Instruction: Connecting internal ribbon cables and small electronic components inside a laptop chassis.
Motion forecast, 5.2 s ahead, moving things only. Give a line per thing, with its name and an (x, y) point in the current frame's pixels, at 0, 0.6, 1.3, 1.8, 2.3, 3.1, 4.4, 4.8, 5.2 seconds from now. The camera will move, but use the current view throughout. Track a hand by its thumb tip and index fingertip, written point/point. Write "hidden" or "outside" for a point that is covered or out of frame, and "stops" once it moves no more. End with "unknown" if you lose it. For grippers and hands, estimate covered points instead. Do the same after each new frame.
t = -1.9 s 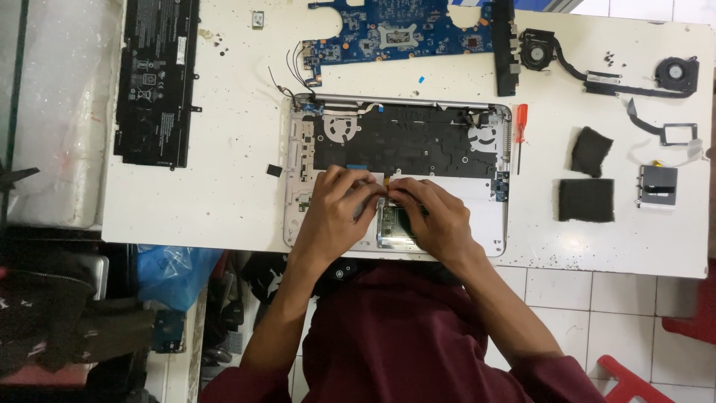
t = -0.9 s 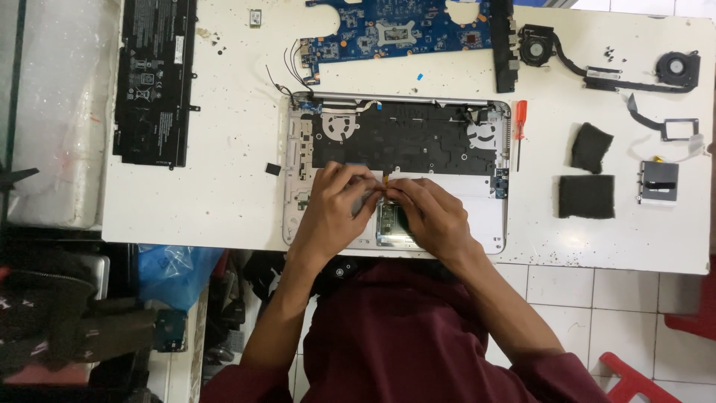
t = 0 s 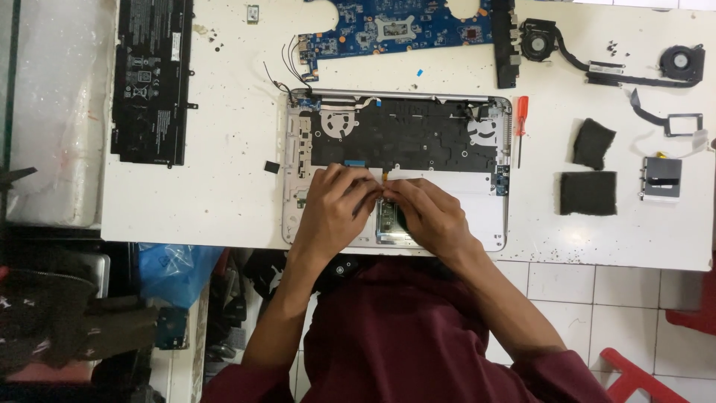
left hand: (380, 191)/(380, 190) (385, 198)/(376, 189) (382, 186)/(384, 182) (380, 183)/(389, 183) (371, 178)/(387, 184) (376, 183)/(387, 183) (380, 184)/(386, 183) (378, 180)/(389, 185) (366, 176)/(390, 185)
right hand: (385, 188)/(384, 183) (385, 186)/(378, 187) (380, 187)/(379, 190) (374, 187)/(377, 185) (369, 187)/(372, 186) (372, 187)/(374, 185) (370, 187)/(373, 183) (369, 188)/(376, 184) (373, 184)/(377, 181)

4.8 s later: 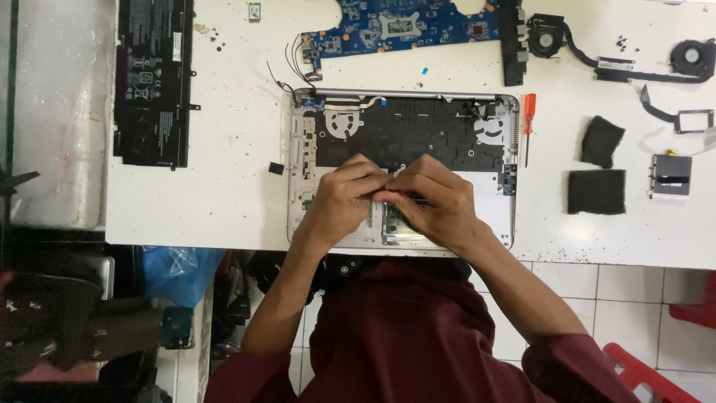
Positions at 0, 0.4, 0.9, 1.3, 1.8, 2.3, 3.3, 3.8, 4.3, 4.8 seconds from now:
small black screwdriver: hidden hidden hidden (497, 174) (497, 182) (477, 186) (471, 184) stops
left hand: (384, 181)/(395, 187) (372, 177)/(396, 186) (386, 191)/(391, 186) (422, 218)/(414, 190) (433, 220)/(425, 196) (442, 230)/(439, 195) (468, 239)/(454, 199) (479, 249)/(456, 193) (474, 262)/(458, 195) (421, 218)/(459, 194)
right hand: (376, 190)/(383, 187) (379, 186)/(384, 183) (394, 181)/(401, 180) (532, 159)/(521, 162) (526, 166)/(521, 171) (483, 173)/(491, 177) (478, 174)/(477, 176) (489, 180)/(480, 179) (483, 178)/(476, 180) (481, 177)/(469, 185)

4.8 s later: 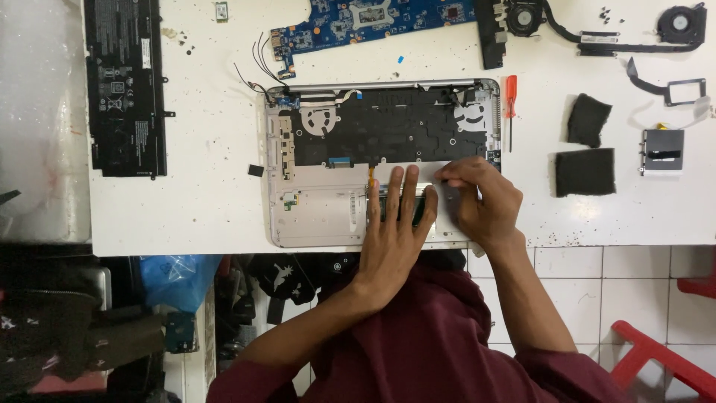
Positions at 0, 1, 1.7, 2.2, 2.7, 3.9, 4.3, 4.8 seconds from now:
small black screwdriver: (444, 180) (437, 183) (410, 187) (350, 190) (348, 190) hidden (346, 188) (473, 185)
left hand: (401, 214)/(434, 189) (413, 212)/(433, 187) (393, 229)/(413, 197) (382, 233)/(394, 207) (375, 233)/(394, 204) (376, 228)/(386, 212) (380, 229)/(387, 216) (398, 250)/(394, 195)
right hand: (455, 171)/(444, 179) (437, 177)/(437, 183) (426, 174)/(431, 169) (364, 178)/(367, 174) (364, 176)/(365, 173) (351, 183)/(360, 184) (356, 178)/(368, 180) (497, 165)/(501, 176)

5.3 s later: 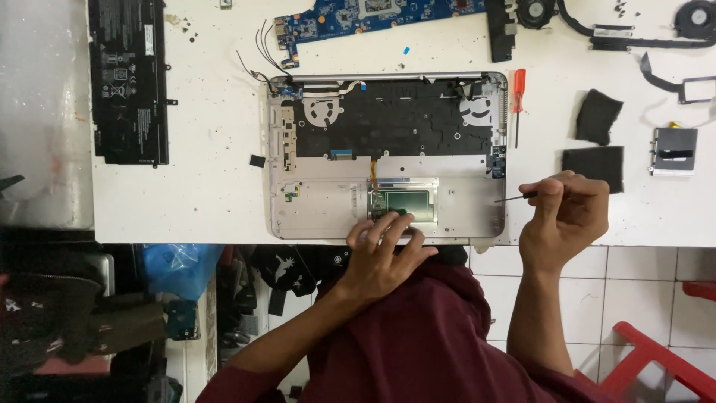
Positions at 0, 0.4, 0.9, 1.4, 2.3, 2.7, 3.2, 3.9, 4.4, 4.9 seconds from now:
small black screwdriver: (522, 197) (533, 203) (527, 208) (544, 167) (526, 175) stops
irregular black foam piece: (597, 116) (597, 116) (597, 116) (597, 116) (600, 102) (395, 229) (389, 217) (388, 203) (410, 172) (435, 194)
left hand: (440, 248)/(417, 240) (447, 250)/(427, 223) (444, 247)/(433, 239) (439, 242)/(435, 242) (376, 203)/(380, 194) (363, 196)/(385, 185) (372, 198)/(387, 190) (343, 207)/(371, 188) (352, 192)/(367, 177) (382, 189)/(396, 179)
right hand: (557, 178)/(558, 189) (566, 187)/(567, 197) (557, 181)/(551, 189) (538, 170)/(537, 155) (590, 116)/(590, 99) (400, 236)/(390, 220) (385, 231)/(375, 222) (382, 229)/(372, 220) (410, 197)/(399, 188) (444, 203)/(425, 196)

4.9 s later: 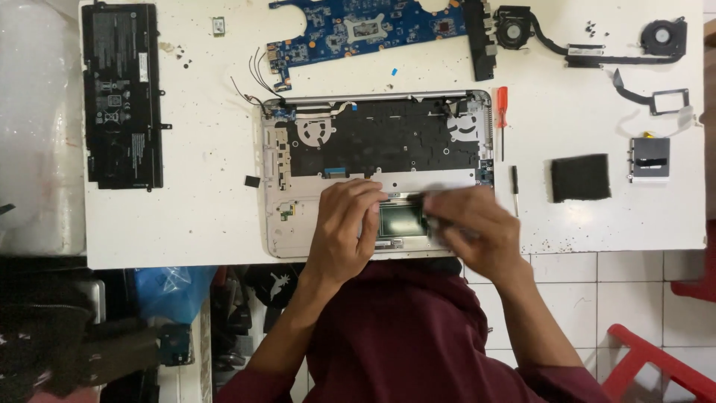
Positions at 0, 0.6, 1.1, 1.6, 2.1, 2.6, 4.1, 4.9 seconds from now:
irregular black foam piece: (427, 208) (472, 201) (461, 184) (361, 190) (308, 210) (265, 230) (393, 205) (318, 253)
left hand: (377, 206)/(390, 196) (440, 228)/(460, 207) (420, 237)/(441, 225) (342, 187)/(359, 175) (349, 142)/(370, 139) (307, 116)/(327, 112) (339, 224)/(320, 197) (349, 161)/(349, 152)
right hand: (437, 217)/(419, 212) (473, 230)/(460, 224) (460, 209)/(449, 204) (364, 213)/(348, 214) (307, 243)/(295, 242) (268, 253)/(255, 251) (409, 208)/(395, 205) (322, 231)/(311, 231)

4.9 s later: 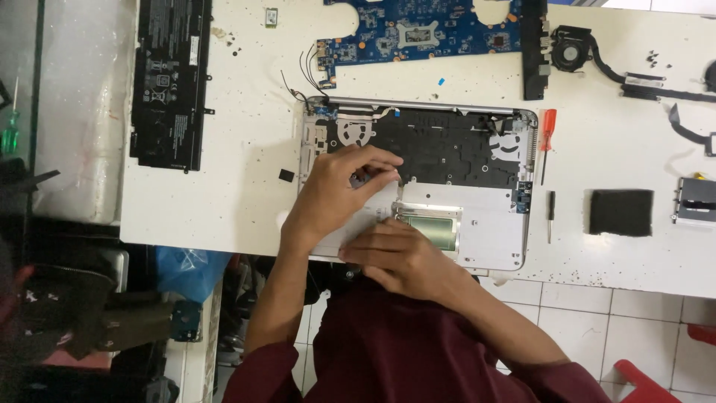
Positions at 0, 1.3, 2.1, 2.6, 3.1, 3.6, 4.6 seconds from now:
irregular black foam piece: (351, 260) (308, 238) (491, 191) (510, 242) (552, 268) (608, 176) (608, 176)
left hand: (393, 171)/(395, 162) (260, 171)/(259, 164) (476, 213)/(486, 210) (500, 219)/(511, 218) (511, 225)/(524, 226) (512, 232)/(524, 231) (492, 237)/(498, 234)
right hand: (357, 238)/(346, 237) (312, 234)/(301, 241) (494, 214)/(483, 217) (524, 249)/(508, 253) (568, 247)/(553, 243) (639, 183)/(657, 168) (565, 210)/(576, 210)

